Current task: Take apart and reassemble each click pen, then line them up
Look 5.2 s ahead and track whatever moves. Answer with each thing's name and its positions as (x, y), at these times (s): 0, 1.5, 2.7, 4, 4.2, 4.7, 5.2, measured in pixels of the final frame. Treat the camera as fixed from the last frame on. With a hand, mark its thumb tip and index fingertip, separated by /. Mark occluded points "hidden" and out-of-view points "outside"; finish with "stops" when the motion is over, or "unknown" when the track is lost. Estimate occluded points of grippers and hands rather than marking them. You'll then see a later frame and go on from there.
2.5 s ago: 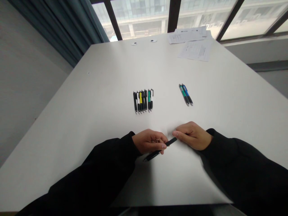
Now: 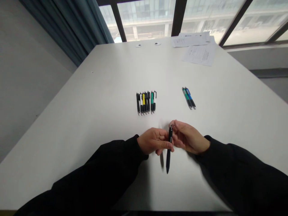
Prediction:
black click pen: (169, 149) (197, 99) (195, 99) stops
white click pen with black grip: (155, 102) (155, 102) (155, 102) (160, 100) (159, 115) (166, 116) (166, 114)
left hand: (176, 148)/(172, 145) (166, 131)/(163, 131) (169, 136)/(158, 142) (147, 114)/(150, 122) (147, 114)/(146, 113) (151, 117)/(151, 115) (150, 115)/(149, 117)
right hand: (175, 123)/(174, 133) (202, 105)/(201, 109) (155, 116)/(157, 106) (168, 110)/(169, 109) (173, 119)/(172, 118) (182, 118)/(183, 114) (182, 115)/(182, 113)

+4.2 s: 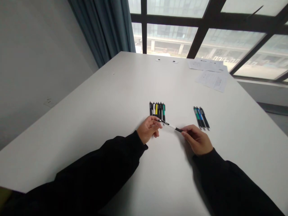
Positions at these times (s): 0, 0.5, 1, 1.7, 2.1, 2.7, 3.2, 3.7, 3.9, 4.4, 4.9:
white click pen with black grip: (171, 126) (177, 128) (177, 126) (175, 130) (173, 129) (161, 132) (157, 140) (158, 139) (157, 140) (158, 138) (157, 138)
left hand: (162, 123)/(158, 121) (164, 126)/(163, 124) (164, 124)/(160, 125) (160, 123)/(156, 136) (158, 118)/(160, 126) (176, 141)/(172, 139) (173, 142)/(162, 149) (173, 142)/(162, 151) (173, 142)/(160, 148) (171, 138)/(160, 150) (171, 139)/(163, 152)
right hand: (183, 132)/(182, 131) (191, 134)/(192, 130) (192, 131)/(192, 129) (192, 130)/(192, 138) (190, 131)/(190, 141) (177, 140)/(178, 151) (175, 144)/(176, 154) (175, 145)/(176, 154) (175, 147)/(174, 153) (174, 148)/(175, 149) (175, 146)/(172, 147)

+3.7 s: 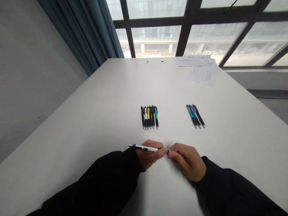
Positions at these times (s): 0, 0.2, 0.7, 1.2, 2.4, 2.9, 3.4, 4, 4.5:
white click pen with black grip: (150, 149) (150, 150) (151, 148) (150, 147) (152, 146) (153, 145) (152, 146) (149, 142) (147, 139)
silver pen tip cone: hidden (169, 153) (171, 153) (170, 151) (171, 151) (171, 151) (172, 152) (171, 150) (173, 142)
left hand: (167, 150)/(156, 161) (167, 150)/(154, 158) (164, 146)/(155, 160) (165, 146)/(159, 162) (165, 144)/(165, 157) (169, 154)/(169, 149) (170, 156)/(167, 150) (167, 149)/(163, 148) (165, 146)/(161, 145)
right hand: (170, 153)/(172, 162) (170, 154)/(170, 161) (169, 155)/(171, 156) (170, 153)/(168, 154) (169, 153)/(169, 155) (169, 153)/(171, 155) (171, 154)/(170, 151) (171, 154)/(172, 155) (176, 145)/(174, 145)

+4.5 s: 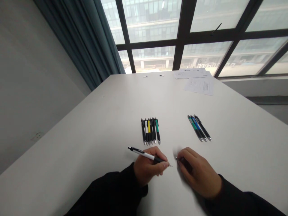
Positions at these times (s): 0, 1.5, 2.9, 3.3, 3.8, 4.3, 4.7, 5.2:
small metal pen spring: (170, 166) (179, 166) (179, 163) stops
thin ink refill: (170, 166) (173, 163) (172, 164) (172, 164) (172, 164) (172, 164) (175, 166) (185, 161)
left hand: (169, 164)/(164, 163) (169, 163)/(165, 162) (168, 161)/(164, 161) (168, 161)/(164, 160) (168, 161)/(164, 161) (169, 162)/(164, 160) (172, 166)/(167, 163) (164, 155)/(160, 155)
right hand: (182, 162)/(179, 162) (186, 171)/(187, 173) (186, 165)/(184, 165) (186, 165)/(185, 165) (186, 165)/(185, 164) (185, 165)/(184, 163) (182, 174)/(180, 169) (199, 168)/(201, 171)

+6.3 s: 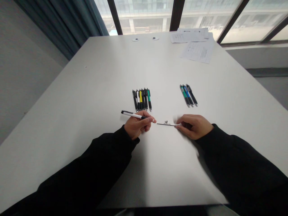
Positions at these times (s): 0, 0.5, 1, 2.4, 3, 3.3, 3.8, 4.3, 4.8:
white click pen with black grip: (138, 116) (138, 116) (138, 116) (169, 127) stops
left hand: (154, 118)/(149, 120) (153, 119)/(150, 120) (154, 119)/(150, 120) (156, 128)/(156, 127) (154, 126)/(154, 126) stops
right hand: (178, 127)/(177, 125) (178, 127)/(177, 126) (178, 126)/(178, 125) (184, 129)/(187, 131) (185, 128)/(184, 126) stops

